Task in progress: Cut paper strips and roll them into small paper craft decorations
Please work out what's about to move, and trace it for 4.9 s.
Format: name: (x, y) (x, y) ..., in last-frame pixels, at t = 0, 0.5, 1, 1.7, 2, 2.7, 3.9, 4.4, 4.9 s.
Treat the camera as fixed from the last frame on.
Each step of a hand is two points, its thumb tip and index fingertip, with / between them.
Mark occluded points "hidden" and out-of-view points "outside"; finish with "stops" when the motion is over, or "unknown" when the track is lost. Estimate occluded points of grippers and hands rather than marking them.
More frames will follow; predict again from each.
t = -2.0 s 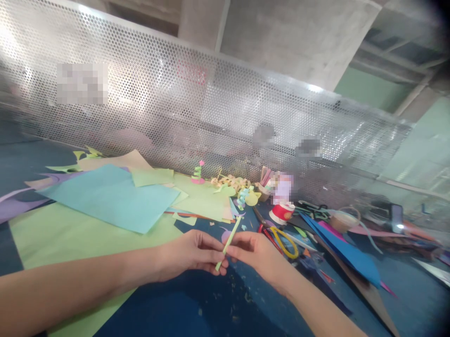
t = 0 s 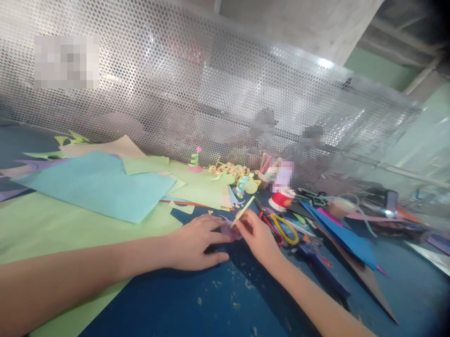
rolled light green paper stick: (243, 212) (241, 212) (249, 213) (244, 212) (242, 213) (239, 212) (242, 209) (228, 221) (227, 226)
left hand: (227, 259)/(236, 242) (226, 260)/(236, 242) (226, 259)/(238, 242) (226, 259)/(235, 242) (226, 259)/(235, 243) (227, 259)/(236, 242) (229, 252)/(235, 234) (227, 208)/(232, 218) (229, 212)/(226, 221)
right hand: (237, 221)/(235, 220) (239, 219)/(240, 203) (251, 211)/(246, 211) (240, 219)/(235, 219) (238, 221)/(232, 220) (234, 223)/(229, 222) (238, 223)/(229, 220) (231, 234)/(215, 235) (230, 236)/(215, 237)

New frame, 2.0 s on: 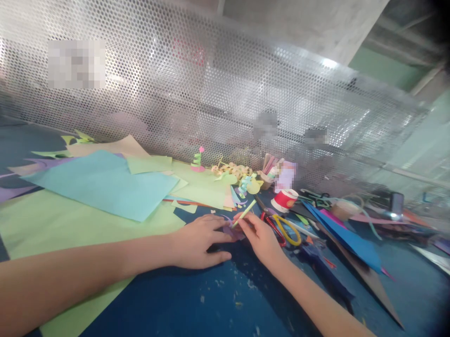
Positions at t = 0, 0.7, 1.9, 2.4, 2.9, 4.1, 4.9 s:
rolled light green paper stick: (245, 213) (242, 211) (245, 209) (232, 220) (230, 225) (218, 221) (218, 222)
dark blue hot glue gun: (325, 269) (325, 269) (325, 269) (325, 269) (325, 269) (319, 212) (270, 221)
left hand: (229, 258)/(238, 242) (230, 258)/(239, 241) (232, 251)/(238, 234) (231, 207)/(235, 217) (233, 212)/(230, 220) (225, 206)/(221, 215) (225, 211)/(225, 223)
right hand: (241, 220)/(234, 220) (237, 222)/(232, 222) (241, 222)/(232, 219) (235, 233)/(218, 234) (234, 235)/(219, 236) (313, 216)/(311, 233) (256, 222)/(268, 244)

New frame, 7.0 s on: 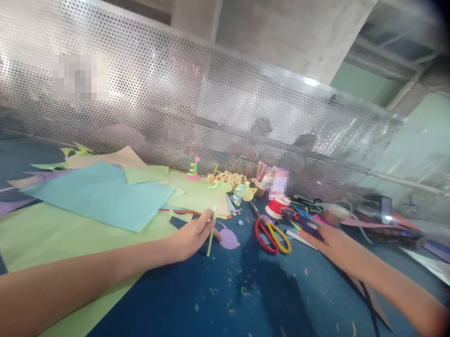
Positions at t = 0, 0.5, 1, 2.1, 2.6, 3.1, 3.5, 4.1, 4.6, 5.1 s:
rolled light green paper stick: (212, 231) (211, 231) (214, 225) (238, 219) (236, 221) stops
dark blue hot glue gun: (307, 225) (305, 253) (307, 263) stops
left hand: (217, 220)/(215, 231) (216, 221)/(215, 231) (216, 218)/(212, 225) (226, 264)/(235, 251) (226, 265)/(235, 252) stops
right hand: (297, 230)/(297, 230) (307, 264)/(301, 250) (302, 237)/(300, 233) (235, 225)/(235, 226) (233, 227)/(230, 225) (231, 229)/(231, 229) (230, 228)/(232, 230) (232, 224)/(231, 230) stops

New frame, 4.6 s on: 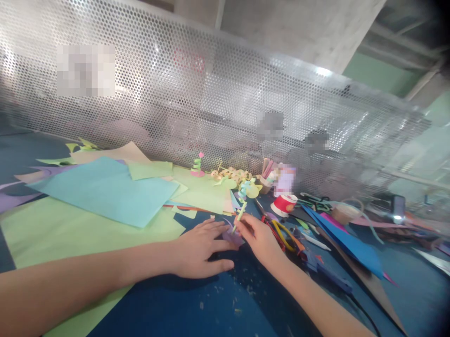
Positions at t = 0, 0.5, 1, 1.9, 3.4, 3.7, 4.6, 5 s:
rolled light green paper stick: (240, 217) (240, 217) (243, 218) (243, 218) (243, 218) (243, 218) (260, 193) (239, 207)
purple paper disc: (234, 240) (234, 240) (234, 240) (234, 240) (234, 240) (234, 240) (253, 207) (234, 231)
dark blue hot glue gun: (319, 266) (319, 266) (319, 266) (319, 266) hidden (323, 257) (335, 260) (343, 262)
slim white craft tool: (316, 242) (316, 242) (316, 242) (321, 229) (283, 210) stops
right hand: (237, 222)/(238, 229) (237, 223)/(238, 230) (244, 220)/(239, 222) (332, 234)/(329, 236) unknown

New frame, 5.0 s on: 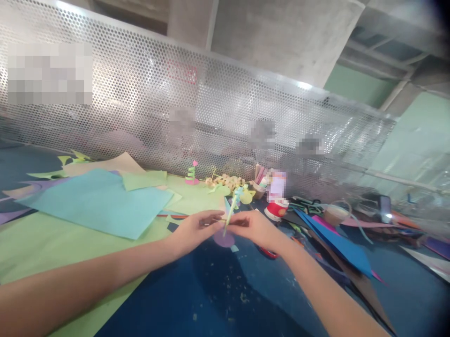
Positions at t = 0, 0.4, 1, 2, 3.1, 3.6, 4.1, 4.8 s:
rolled light green paper stick: (229, 215) (216, 215) (215, 219) (204, 213) (208, 212) (206, 211) (208, 215) (250, 206)
purple paper disc: (224, 239) (212, 234) (213, 238) (199, 230) (205, 232) (206, 230) (209, 237) (245, 217)
red and yellow handled scissors: (269, 252) (269, 238) (284, 230) (237, 227) (256, 224) (280, 235) (263, 246) (263, 246)
left hand: (223, 225)/(225, 216) (220, 221)/(222, 220) (218, 217)/(221, 223) (212, 208)/(214, 219) (212, 207)/(218, 212) (211, 205)/(213, 208) (214, 209)/(208, 214) (208, 208)/(210, 217)
right hand: (228, 229)/(226, 233) (268, 241)/(278, 244) (271, 225)/(291, 239) (228, 233)/(244, 229) (244, 217)/(251, 227) (265, 228)/(277, 240) (243, 223)/(244, 224) (250, 213)/(248, 213)

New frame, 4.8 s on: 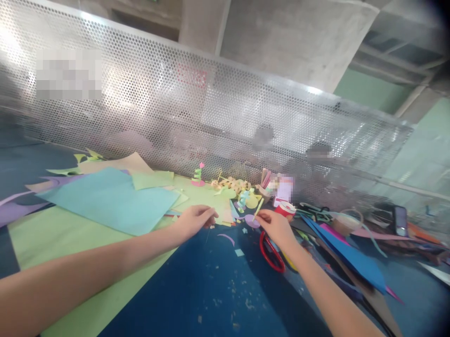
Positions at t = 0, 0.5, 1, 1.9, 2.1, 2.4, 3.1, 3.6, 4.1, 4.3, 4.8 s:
purple paper disc: (252, 221) (252, 225) (254, 230) stops
light blue paper sheet: (112, 198) (112, 198) (112, 198) (101, 199) (104, 196) (106, 196) (140, 244) (167, 236) (168, 236) (170, 237) (174, 242)
left hand: (216, 210)/(218, 219) (199, 189)/(200, 191) (188, 213)/(188, 205) (166, 212)/(163, 200) (166, 211)/(163, 200) (166, 208)/(164, 198) (209, 218)/(203, 214) (180, 308)/(187, 270) (183, 264)/(182, 265) (182, 270)/(183, 261) (176, 265)/(179, 261)
right hand: (257, 217)/(255, 217) (254, 220)/(255, 224) (256, 212)/(266, 211) (271, 210)/(270, 203) (288, 200)/(283, 195) (297, 200)/(291, 201) (193, 284)/(183, 263) (218, 270)/(212, 278) (222, 262)/(216, 264) (222, 259)/(217, 264) (213, 266)/(212, 272)

